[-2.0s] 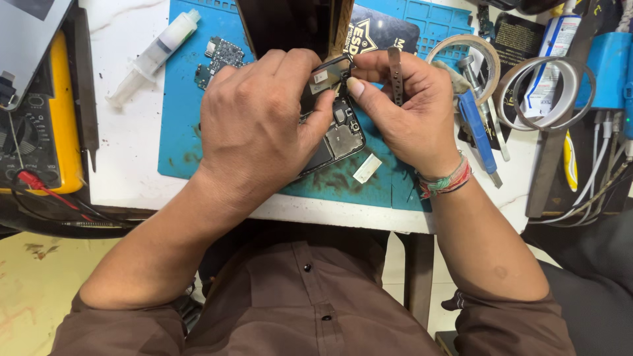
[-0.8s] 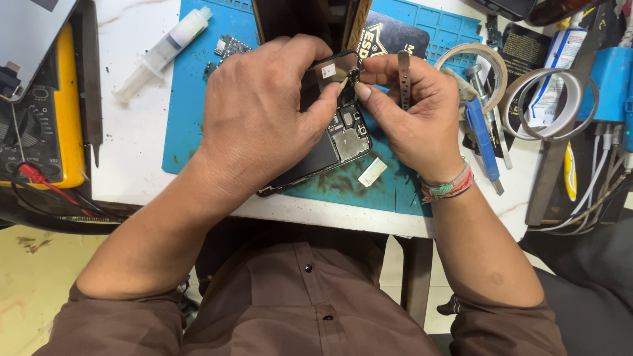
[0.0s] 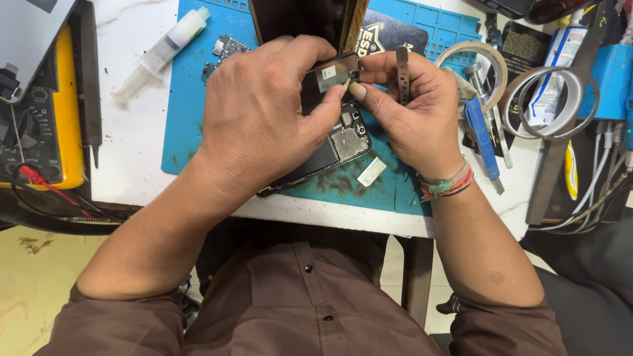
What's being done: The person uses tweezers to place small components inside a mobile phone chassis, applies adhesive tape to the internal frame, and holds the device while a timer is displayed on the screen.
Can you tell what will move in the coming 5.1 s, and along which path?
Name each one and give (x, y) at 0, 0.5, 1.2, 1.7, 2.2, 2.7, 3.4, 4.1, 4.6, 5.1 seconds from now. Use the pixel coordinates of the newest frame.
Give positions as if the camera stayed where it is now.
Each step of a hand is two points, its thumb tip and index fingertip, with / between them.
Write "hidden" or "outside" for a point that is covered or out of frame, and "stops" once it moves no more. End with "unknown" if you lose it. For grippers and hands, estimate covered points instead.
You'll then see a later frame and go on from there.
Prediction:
curved metal tweezers: (404, 79) (407, 76) (405, 79) (410, 84) (409, 85) (410, 87) (391, 91) (395, 94) (381, 88) (379, 80)
left hand: (338, 83)/(325, 58) (335, 84)/(325, 60) (338, 86)/(328, 61) (344, 103)/(338, 66) (342, 98)/(336, 68) (342, 100)/(338, 67) (339, 105)/(341, 67) (339, 97)/(342, 61) (337, 98)/(337, 61) (333, 97)/(331, 66)
right hand: (358, 89)/(362, 65) (361, 89)/(365, 60) (359, 88)/(362, 68) (364, 91)/(363, 77) (363, 93)/(361, 78) (364, 104)/(367, 77) (351, 109)/(367, 75) (371, 106)/(365, 73) (339, 112)/(360, 68) (343, 102)/(365, 80)

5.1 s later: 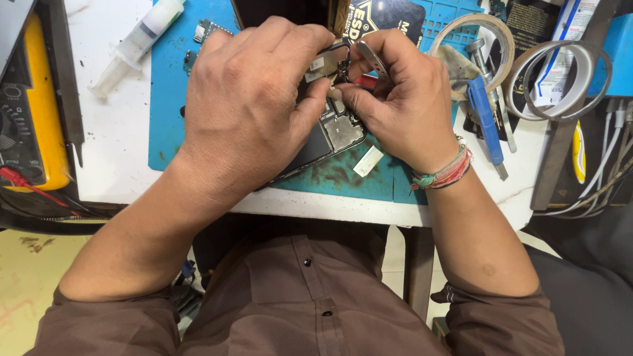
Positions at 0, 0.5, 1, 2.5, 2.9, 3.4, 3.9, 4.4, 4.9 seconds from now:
curved metal tweezers: (375, 63) (377, 63) (373, 64) (410, 116) (414, 111) (411, 111) stops
left hand: (324, 82)/(320, 48) (326, 88)/(310, 59) (325, 76)/(302, 65) (331, 81)/(314, 67) stops
right hand: (338, 88)/(360, 63) (339, 85)/(367, 68) (334, 88)/(364, 62) (387, 114)/(392, 94) (388, 107)/(393, 83) (386, 110)/(389, 87) stops

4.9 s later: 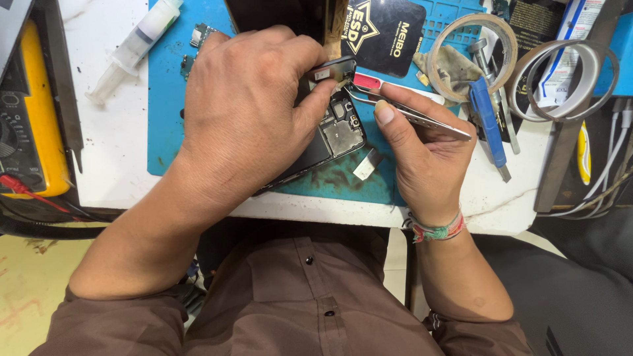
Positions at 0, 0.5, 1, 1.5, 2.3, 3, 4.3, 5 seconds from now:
black smartphone with loose screen: (322, 131) (322, 131) (322, 132) (321, 132) (320, 131) (309, 133) (305, 145) (356, 168)
curved metal tweezers: (408, 114) (406, 114) (408, 114) (409, 114) (430, 108) (428, 97) (431, 73) (431, 73)
left hand: (333, 81)/(315, 69) (333, 80)/(318, 65) (333, 79)/(317, 67) (328, 82)/(322, 63) (323, 88)/(318, 65) (322, 178)/(325, 141) (318, 186)/(285, 106) (351, 229)/(306, 148)
right hand: (383, 112)/(387, 88) (380, 112)/(384, 87) (384, 112)/(386, 90) (383, 111)/(385, 89) (410, 100)/(408, 88) (420, 102)/(441, 75) (380, 162)/(387, 135) (371, 181)/(360, 159)

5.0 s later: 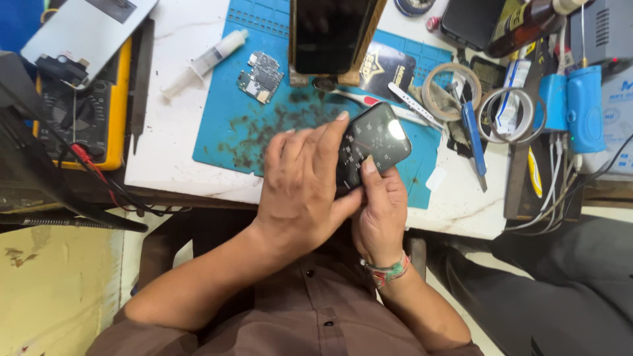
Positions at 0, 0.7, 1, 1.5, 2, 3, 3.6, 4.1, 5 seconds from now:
black smartphone with loose screen: (364, 148) (313, 175) (289, 149) (273, 130) (272, 128) (279, 139) (283, 142) (301, 166) (316, 174)
left hand: (361, 194)/(340, 115) (248, 105)/(327, 95) (223, 121)/(296, 77) (206, 144)/(284, 70) (212, 153)/(277, 76) (282, 149)/(276, 79) (284, 150)/(283, 76) (288, 175)/(314, 118) (311, 182)/(317, 155)
right hand: (373, 165)/(362, 151) (341, 159)/(346, 144) (283, 195)/(307, 133) (283, 191)/(293, 137) (284, 193)/(288, 140) (288, 191)/(292, 144) (287, 195)/(296, 145) (332, 169)/(335, 138) (341, 179)/(347, 155)

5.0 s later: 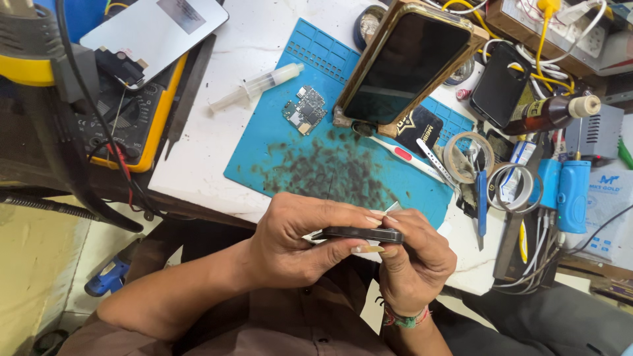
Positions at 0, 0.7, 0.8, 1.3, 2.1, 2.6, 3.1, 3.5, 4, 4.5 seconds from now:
black smartphone with loose screen: (360, 234) (365, 235) (360, 225) (336, 203) (362, 188) (342, 191) (342, 193) (347, 192) (347, 192) (355, 187)
left hand: (360, 245)/(372, 221) (365, 245)/(377, 222) (363, 233)/(374, 212) (385, 163)/(379, 156) (381, 214)/(387, 158) (319, 225)/(327, 158) (320, 223)/(321, 168) (330, 207)/(315, 170) (331, 182)/(320, 161) (353, 184)/(359, 144)
right hand: (380, 242)/(386, 218) (405, 246)/(397, 222) (406, 231)/(393, 212) (386, 213)/(406, 189) (381, 219)/(399, 195) (404, 213)/(409, 200) (399, 221)/(405, 197) (409, 221)/(424, 200) (393, 219)/(409, 197) (392, 216)/(401, 192)

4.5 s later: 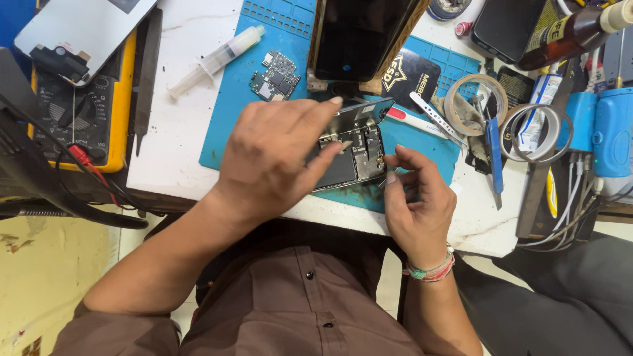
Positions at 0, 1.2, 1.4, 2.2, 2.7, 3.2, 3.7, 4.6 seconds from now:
black smartphone with loose screen: (338, 150) (364, 159) (363, 159) (350, 160) (355, 159) (360, 157) (353, 158) (358, 151)
left hand: (336, 147)/(335, 99) (373, 141)/(371, 120) (369, 129)/(380, 98) (374, 129)/(387, 68) (367, 134)/(363, 117) (361, 141)/(373, 105) (362, 130)/(353, 112) (364, 121)/(361, 111)
right hand: (394, 176)/(401, 149) (387, 160)/(403, 135) (382, 149)/(397, 119) (368, 132)/(382, 123) (374, 145)/(380, 136) (371, 135)/(383, 131) (369, 133)/(379, 126) (428, 122)/(437, 109)

